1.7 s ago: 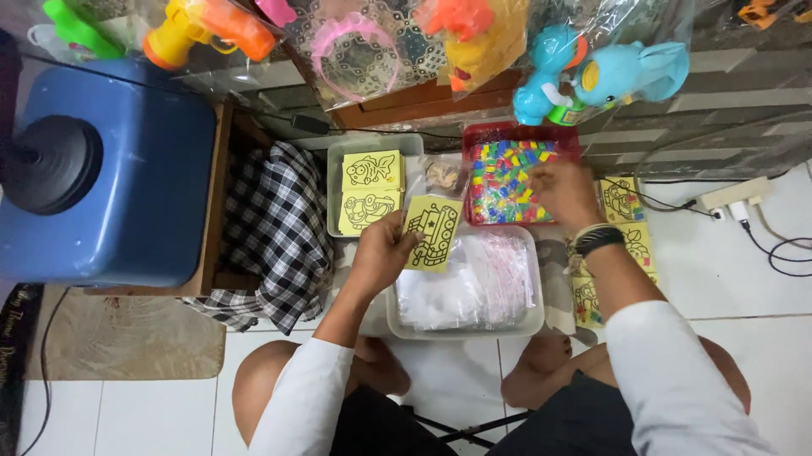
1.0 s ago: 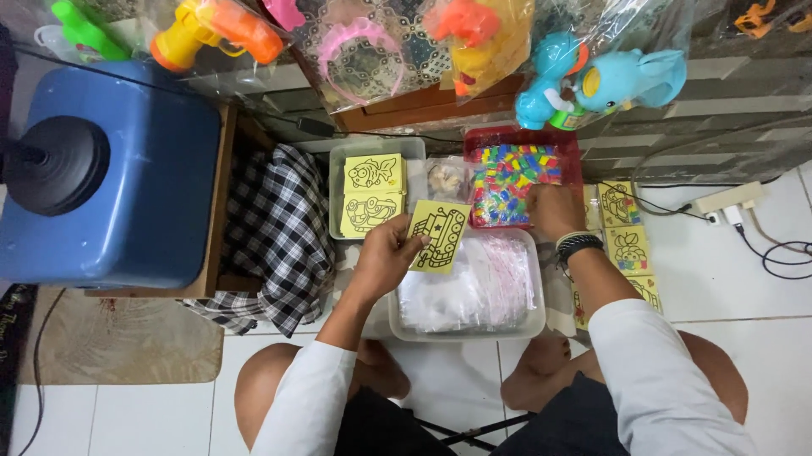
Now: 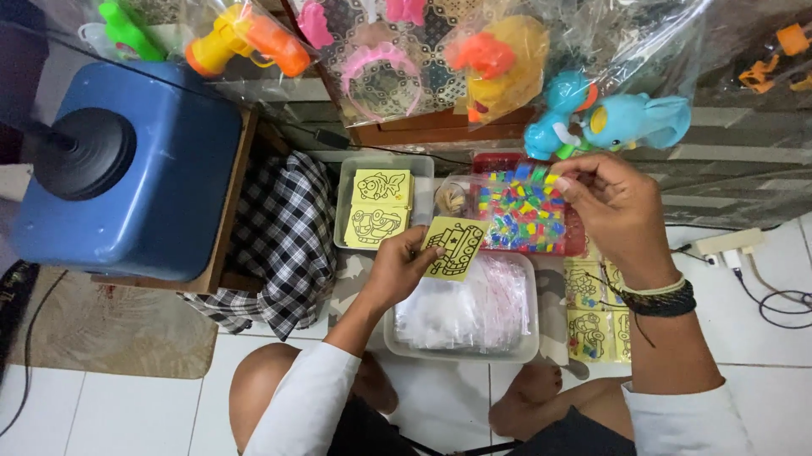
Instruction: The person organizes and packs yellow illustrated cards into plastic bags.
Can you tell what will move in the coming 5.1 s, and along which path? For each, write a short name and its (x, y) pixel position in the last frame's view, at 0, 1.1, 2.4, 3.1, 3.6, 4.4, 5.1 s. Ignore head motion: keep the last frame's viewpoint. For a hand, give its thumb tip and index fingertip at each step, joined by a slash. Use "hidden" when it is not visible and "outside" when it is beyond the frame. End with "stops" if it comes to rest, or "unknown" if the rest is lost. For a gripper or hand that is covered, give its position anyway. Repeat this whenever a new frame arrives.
yellow tank card in clear bag: (453, 248) (468, 259) (385, 207) (439, 240) (448, 249) (453, 249) (457, 261)
small multicolored packet strip: (553, 181) (474, 251) (395, 197) (443, 239) (455, 247) (463, 247) (467, 267)
thin wooden stick: hidden hidden (453, 181) (462, 179) (463, 212) hidden hidden
left hand: (438, 253)/(441, 244) (454, 268)/(457, 258) (380, 214)/(380, 207) (424, 250)/(426, 241) (438, 256)/(435, 252) (440, 260)/(443, 245) (445, 248)/(449, 242)
right hand: (559, 189)/(558, 172) (487, 235)/(486, 237) (462, 184)/(456, 182) (482, 186)/(481, 170) (469, 200)/(474, 186) (480, 225)/(500, 164) (481, 248)/(477, 239)

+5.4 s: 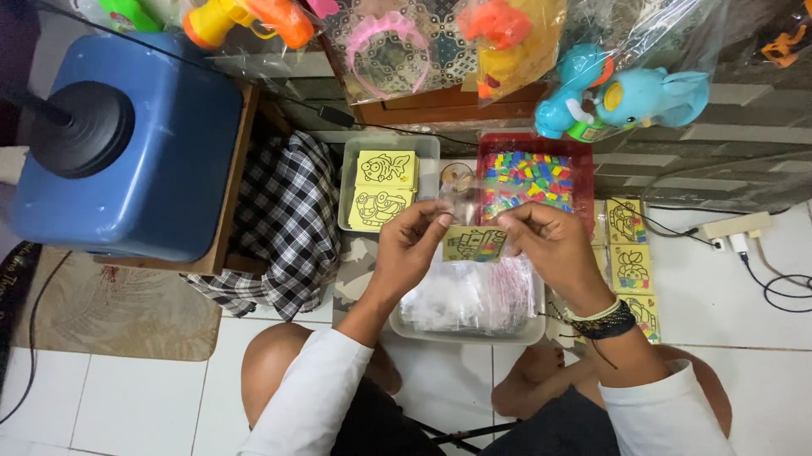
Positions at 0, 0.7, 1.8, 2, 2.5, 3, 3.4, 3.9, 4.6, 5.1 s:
yellow tank card in clear bag: (473, 242) (469, 236) (469, 239) (475, 244) (471, 231) (485, 217) (568, 202) (651, 271) (620, 326) (618, 327)
small multicolored packet strip: (486, 251) (479, 247) (481, 248) (487, 256) (487, 247) (501, 235) (593, 226) (669, 287) (637, 337) (635, 338)
left hand: (447, 222)/(450, 206) (453, 227)/(459, 210) (453, 229)/(448, 226) (450, 241)/(449, 229) (445, 224)/(437, 225) (458, 214)/(447, 210) (483, 239)/(481, 208) (462, 247)/(468, 230) (442, 243)/(444, 229) (438, 246)/(441, 231)
right hand: (501, 223)/(497, 226) (509, 218)/(507, 196) (495, 232)/(494, 229) (502, 225)/(500, 218) (500, 227)/(502, 214) (513, 214)/(520, 203) (610, 199)/(620, 186) (693, 276)/(694, 271) (658, 332)/(656, 323) (658, 328)/(654, 321)

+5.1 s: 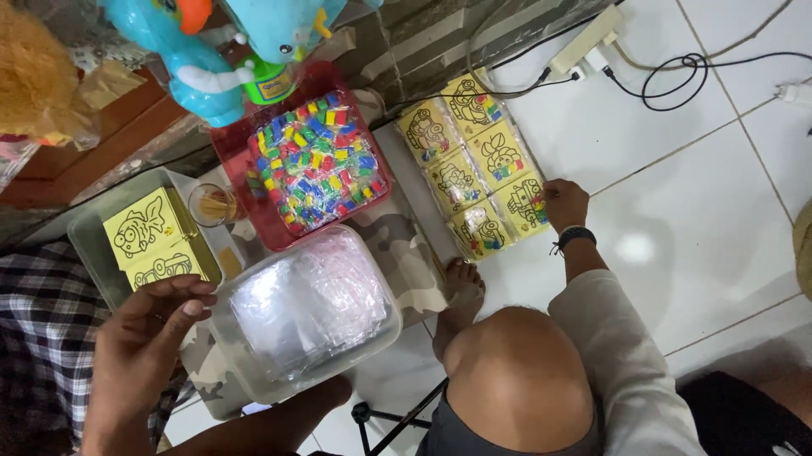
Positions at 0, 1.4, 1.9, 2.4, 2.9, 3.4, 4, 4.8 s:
yellow tank card in clear bag: (523, 205) (507, 216) stops
clear plastic bag: hidden hidden (287, 301) (274, 284) (215, 279) (113, 303) (149, 289) (212, 297)
small multicolored packet strip: (539, 209) (419, 315) stops
left hand: (195, 309)/(196, 285) (213, 339)/(204, 303) (273, 321)/(262, 286) (265, 315)/(263, 297) (208, 300)/(212, 283) (128, 306)/(117, 298) (135, 310)/(127, 299) (238, 321)/(224, 303)
right hand: (549, 194)/(544, 188) (333, 291)/(325, 260) (304, 283)/(297, 285) (279, 255)/(274, 247) (239, 294)/(235, 257) (251, 303)/(244, 274) (241, 323)/(230, 294) (218, 318)/(215, 312)

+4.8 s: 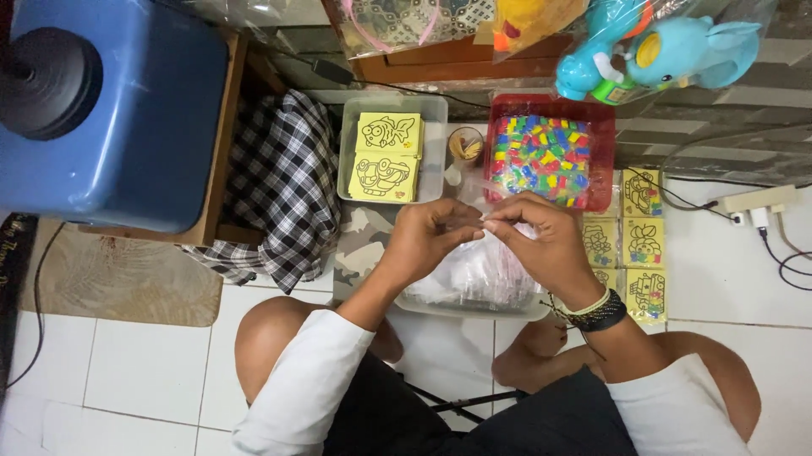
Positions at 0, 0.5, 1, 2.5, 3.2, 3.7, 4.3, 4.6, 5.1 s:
yellow fish card: (388, 132) (388, 132) (380, 126) (532, 148) (538, 152) (530, 168) (495, 212) (466, 236) (466, 215)
clear plastic bag: (482, 209) (374, 123) (330, 111) (399, 143) (471, 193) (472, 203) (483, 218) (474, 219) (473, 200)
left hand: (477, 237)/(475, 219) (371, 158)/(372, 146) (333, 153)/(330, 141) (404, 183)/(405, 176) (473, 221)/(486, 199) (472, 221)/(482, 208) (476, 230)/(477, 223) (475, 220)/(478, 213) (457, 222)/(462, 213)
right hand: (484, 225)/(488, 220) (461, 170)/(453, 162) (400, 143)/(401, 140) (562, 177)/(574, 139) (578, 158)/(571, 159) (569, 168)/(573, 132) (524, 193)/(522, 185) (487, 228)/(489, 211) (507, 214)/(508, 206)

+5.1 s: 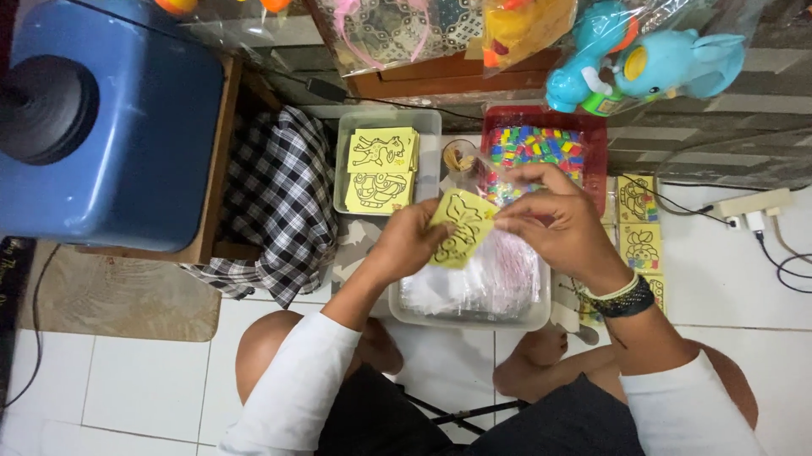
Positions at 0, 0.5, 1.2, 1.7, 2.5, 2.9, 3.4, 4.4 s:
yellow fish card: (459, 228) (443, 206) (458, 205) (474, 215) (475, 212) (396, 149) (378, 151) (454, 197)
clear plastic bag: (466, 213) (450, 191) (464, 190) (480, 202) (478, 202) (392, 129) (376, 131) (459, 184)
small multicolored packet strip: hidden (544, 193) (583, 141) (515, 187) (493, 212) (419, 148) (397, 152) (466, 203)
thin wooden stick: hidden hidden hidden hidden hidden hidden (464, 154) (506, 162)
left hand: (451, 234)/(455, 226) (429, 211)/(432, 204) (445, 211)/(440, 212) (454, 222)/(453, 219) (460, 224)/(455, 223) (395, 163)/(392, 155) (372, 164)/(370, 153) (438, 207)/(438, 198)
right hand: (499, 227)/(500, 219) (543, 202)/(539, 181) (595, 146)/(581, 131) (535, 188)/(522, 183) (524, 187)/(509, 173) (504, 155)/(497, 147) (477, 148)/(480, 148) (530, 161)/(545, 148)

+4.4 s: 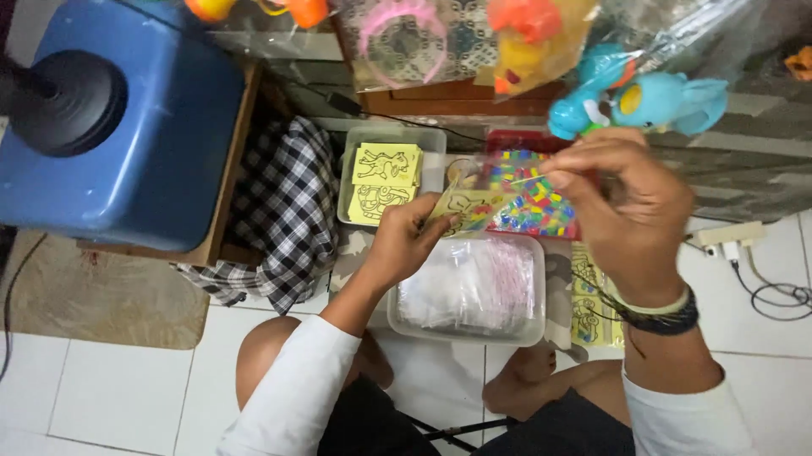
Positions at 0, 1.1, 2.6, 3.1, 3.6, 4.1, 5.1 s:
yellow fish card: (467, 212) (479, 224) (470, 221) (464, 224) (465, 229) (461, 224) (462, 221)
clear plastic bag: (472, 200) (483, 213) (473, 203) (468, 209) (467, 208) (463, 210) (462, 221)
small multicolored packet strip: (478, 218) (488, 231) (472, 236) (470, 237) (464, 244) (460, 241) (465, 233)
thin wooden stick: (524, 180) (497, 201) hidden (470, 194) hidden hidden hidden
left hand: (451, 220)/(452, 212) (463, 237)/(466, 228) (456, 206)/(460, 206) (455, 199)/(459, 189) (432, 189)/(422, 153) (455, 212)/(460, 190) (447, 212)/(444, 207)
right hand: (546, 180)/(562, 169) (514, 205)/(510, 188) (499, 204)/(535, 135) (492, 199)/(489, 205) (506, 188)/(498, 203) (510, 187)/(501, 185) (489, 208)/(490, 204)

